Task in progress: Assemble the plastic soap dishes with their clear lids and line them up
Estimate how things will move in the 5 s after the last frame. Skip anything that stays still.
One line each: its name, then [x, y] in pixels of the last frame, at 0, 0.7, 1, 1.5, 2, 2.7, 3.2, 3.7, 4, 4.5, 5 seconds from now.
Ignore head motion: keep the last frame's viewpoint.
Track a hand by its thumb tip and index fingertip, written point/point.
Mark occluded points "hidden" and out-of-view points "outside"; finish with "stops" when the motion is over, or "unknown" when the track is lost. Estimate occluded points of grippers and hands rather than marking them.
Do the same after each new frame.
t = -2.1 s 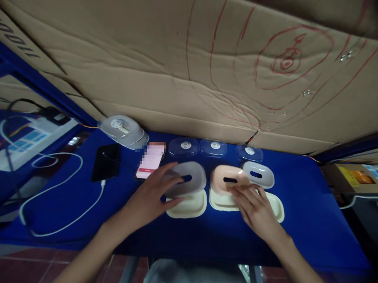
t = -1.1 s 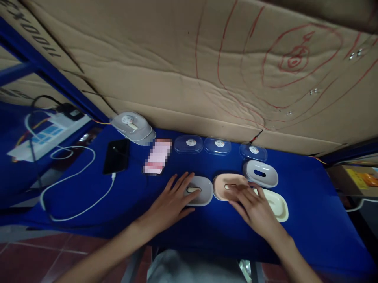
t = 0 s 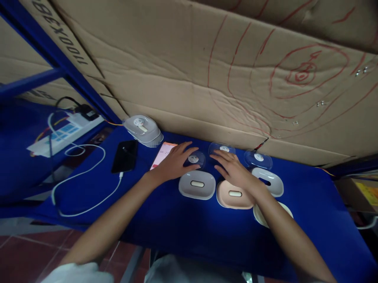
gray slotted soap dish tray: [197, 185] [192, 178] [199, 170] [190, 148] stops
peach slotted soap dish tray: [235, 194] [235, 194] [235, 194] [235, 194] [230, 189] [213, 176] [223, 154] stops
light gray slotted soap dish tray: [268, 182] [268, 182] [268, 182] [268, 182] [268, 182] [268, 182] [268, 182] [268, 182] [261, 180] [213, 188] [214, 187]
cream soap dish base: [197, 185] [191, 178] [199, 172] [195, 158] [192, 149] stops
cream soap dish base: [235, 194] [235, 194] [235, 194] [235, 194] [230, 189] [213, 176] [223, 154] stops
cream soap dish base: [273, 215] [273, 215] [273, 215] [273, 215] [273, 215] [273, 215] [267, 213] [223, 201] [210, 178] [214, 189] [215, 186]
clear lid with round sticker: [194, 159] [196, 170] [203, 167] [191, 146] stops
clear lid with round sticker: [223, 150] [223, 150] [223, 150] [223, 150] [231, 155] [216, 172] [224, 151] stops
left hand: [198, 167]/[198, 150] [189, 189]/[181, 153] [197, 181]/[194, 148] [188, 166]/[189, 152] [222, 199]/[224, 173] [208, 181]/[208, 158] [209, 185]/[216, 181] [218, 217]/[222, 179] [204, 185]/[209, 164] [207, 173]/[217, 179] [206, 174]/[213, 174]
right hand: [216, 166]/[209, 156] [201, 187]/[197, 161] [205, 187]/[205, 158] [194, 161]/[192, 139] [232, 165]/[232, 151] [223, 191]/[222, 170] [251, 189]/[248, 172] [219, 220]/[220, 198] [256, 188]/[261, 171] [213, 205]/[211, 185] [255, 168]/[259, 156]

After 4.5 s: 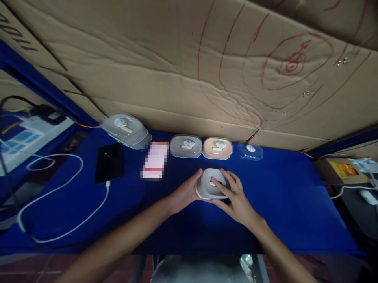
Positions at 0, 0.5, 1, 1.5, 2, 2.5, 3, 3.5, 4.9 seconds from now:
gray slotted soap dish tray: [186, 147] [186, 147] [186, 147] [186, 147] [186, 147] [186, 147] [186, 147] [182, 145] [191, 179]
light gray slotted soap dish tray: [212, 184] [213, 183] [213, 182] [214, 185] [242, 176] [251, 170] [251, 152] [254, 153] [254, 153]
cream soap dish base: [186, 147] [186, 147] [186, 147] [186, 147] [186, 147] [186, 147] [186, 147] hidden [191, 179]
cream soap dish base: [213, 185] [213, 182] [212, 181] [214, 185] [244, 176] [252, 170] [253, 161] [253, 153] [253, 153]
clear lid with round sticker: [187, 144] [187, 144] [187, 144] [187, 144] [187, 144] [187, 144] [187, 144] [183, 143] [188, 154]
clear lid with round sticker: [250, 150] [249, 152] [216, 178] [216, 182] [244, 173] [253, 167] [252, 148] stops
left hand: [205, 171]/[215, 175] [204, 172]/[210, 170] [201, 167]/[209, 167] [203, 170]/[210, 170] [117, 182]/[103, 179] [106, 188]/[95, 192] [111, 184]/[97, 191] [111, 187]/[100, 190] [185, 188]/[186, 184]
right hand: [213, 201]/[210, 182] [249, 159]/[251, 148] [221, 198]/[218, 182] [219, 200]/[215, 183] [247, 187]/[246, 173] [254, 180]/[254, 165] [247, 157]/[244, 146] [187, 153]/[185, 131] [206, 184]/[200, 165]

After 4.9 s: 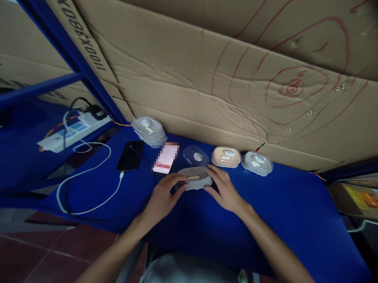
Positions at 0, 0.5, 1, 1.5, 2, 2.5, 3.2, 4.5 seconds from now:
gray slotted soap dish tray: [194, 178] [203, 175] [200, 186] [198, 191] [201, 184] [200, 183] [196, 178] [192, 171]
cream soap dish base: [194, 178] hidden hidden hidden hidden [198, 183] [195, 205] [195, 205]
left hand: [188, 184]/[190, 182] [195, 175]/[197, 174] [192, 174]/[198, 172] [189, 180]/[196, 179] [200, 188]/[202, 186] [200, 197]/[203, 176] [191, 192]/[195, 182] [187, 231]/[191, 212]
right hand: [207, 185]/[205, 166] [207, 203]/[206, 185] [217, 200]/[208, 190] [212, 209]/[204, 207] [212, 199]/[205, 197] [205, 197]/[215, 168] [203, 223]/[209, 189] [199, 182]/[196, 173]

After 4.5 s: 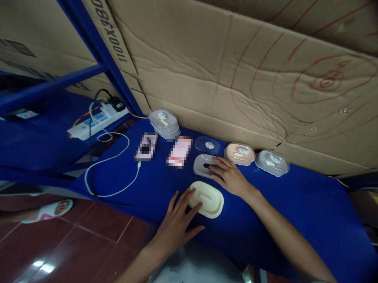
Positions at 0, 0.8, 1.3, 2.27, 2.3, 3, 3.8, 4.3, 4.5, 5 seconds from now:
gray slotted soap dish tray: [206, 166] [210, 168] [203, 184] [195, 189] [196, 188] [203, 186] [205, 144] [208, 146] stops
peach slotted soap dish tray: [239, 154] [239, 154] [239, 154] [239, 154] [239, 154] [239, 154] [239, 154] [235, 171] [226, 195] [223, 196]
cream soap dish base: [206, 199] [191, 197] [194, 200] [196, 189] [196, 188] [205, 185] [206, 146] stops
cream soap dish base: [239, 155] [239, 155] [239, 155] [239, 155] [239, 155] [239, 155] [237, 165] [236, 172] [227, 194] [223, 195]
clear lid with round sticker: [207, 145] [207, 145] [207, 145] [205, 147] [206, 150] [205, 182] [206, 141] [209, 143] stops
clear lid with round sticker: [241, 151] [241, 151] [241, 151] [241, 151] [241, 151] [241, 151] [241, 151] [237, 168] [225, 187] [240, 156]
left hand: [199, 224]/[204, 205] [165, 190]/[190, 179] [181, 186]/[197, 181] [179, 181]/[193, 177] [180, 180]/[193, 176] [189, 176]/[204, 173] [189, 181]/[198, 175] [209, 185]/[219, 182] [209, 182]/[226, 181] [206, 184]/[221, 183]
right hand: [212, 177]/[208, 169] [200, 207]/[193, 183] [211, 201]/[205, 183] [203, 158]/[207, 141] [204, 161]/[207, 143] [205, 202]/[206, 173] [207, 157]/[208, 134] [232, 182]/[228, 156] [224, 203]/[219, 166] [227, 184]/[227, 158]

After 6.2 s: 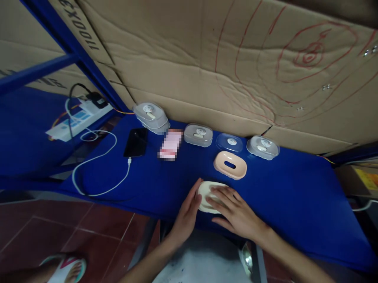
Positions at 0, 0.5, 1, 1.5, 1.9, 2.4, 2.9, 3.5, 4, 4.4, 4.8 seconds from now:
peach slotted soap dish tray: [230, 165] [230, 165] [233, 161] [227, 172] [215, 189] [222, 195] [221, 183] [225, 153] [229, 138] stops
light gray slotted soap dish tray: [263, 148] [263, 148] [263, 148] [263, 148] [263, 148] [263, 148] [263, 148] [263, 148] [263, 152] [232, 198] [232, 199]
cream soap dish base: [213, 197] [214, 196] [216, 177] [212, 198] [215, 189] [221, 195] [223, 183] [225, 153] [229, 138] stops
cream soap dish base: [262, 148] [262, 148] [262, 148] [262, 148] [262, 148] [262, 148] [262, 148] [262, 148] [264, 154] [233, 197] [232, 198]
clear lid with round sticker: [230, 143] [230, 143] [230, 143] [230, 143] [230, 143] [229, 142] [225, 180] [227, 150] [230, 135] stops
clear lid with round sticker: [264, 145] [264, 145] [264, 145] [264, 145] [264, 145] [264, 145] [264, 145] [264, 145] [265, 149] [238, 192] [257, 144]
left hand: [201, 193]/[200, 180] [195, 190]/[197, 180] [207, 186]/[207, 172] [197, 177]/[208, 178] [200, 176]/[216, 180] [207, 184]/[215, 182] [207, 175]/[220, 176] [204, 175]/[211, 172] [209, 185]/[220, 182] [217, 180]/[232, 181] [218, 181]/[229, 181]
right hand: [214, 219]/[207, 199] [214, 215]/[211, 199] [228, 177]/[223, 162] [234, 190]/[229, 173] [223, 208]/[206, 199] [226, 151]/[226, 138] [229, 198]/[221, 187] [226, 162]/[221, 155] [261, 160]/[265, 145] [242, 203]/[237, 184] [258, 157]/[254, 149]

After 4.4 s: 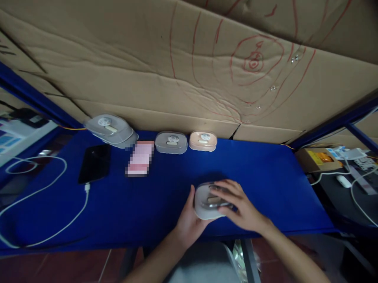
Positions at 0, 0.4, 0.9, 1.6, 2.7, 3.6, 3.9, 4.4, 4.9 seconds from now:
light gray slotted soap dish tray: [211, 203] [212, 204] [210, 204] [204, 206] [204, 196] [200, 195] [225, 174] [235, 163] [235, 163]
cream soap dish base: [213, 201] [212, 202] [210, 204] [206, 204] [205, 194] [203, 194] [205, 196] [220, 197] [228, 190]
clear lid with round sticker: [215, 196] [230, 144] stops
left hand: [196, 187]/[211, 185] [196, 188]/[208, 185] [196, 185]/[209, 186] [191, 189]/[203, 183] [190, 191]/[199, 185] [181, 189]/[201, 183] [184, 190]/[197, 183] [207, 198]/[207, 187] [211, 192]/[211, 184]
right hand: [220, 205]/[214, 187] [232, 156]/[228, 149] [210, 226]/[204, 217] [200, 228]/[202, 191] [202, 217]/[205, 193] [198, 213]/[202, 183] [222, 189]/[228, 165] [222, 211]/[216, 184] [235, 209]/[228, 200]

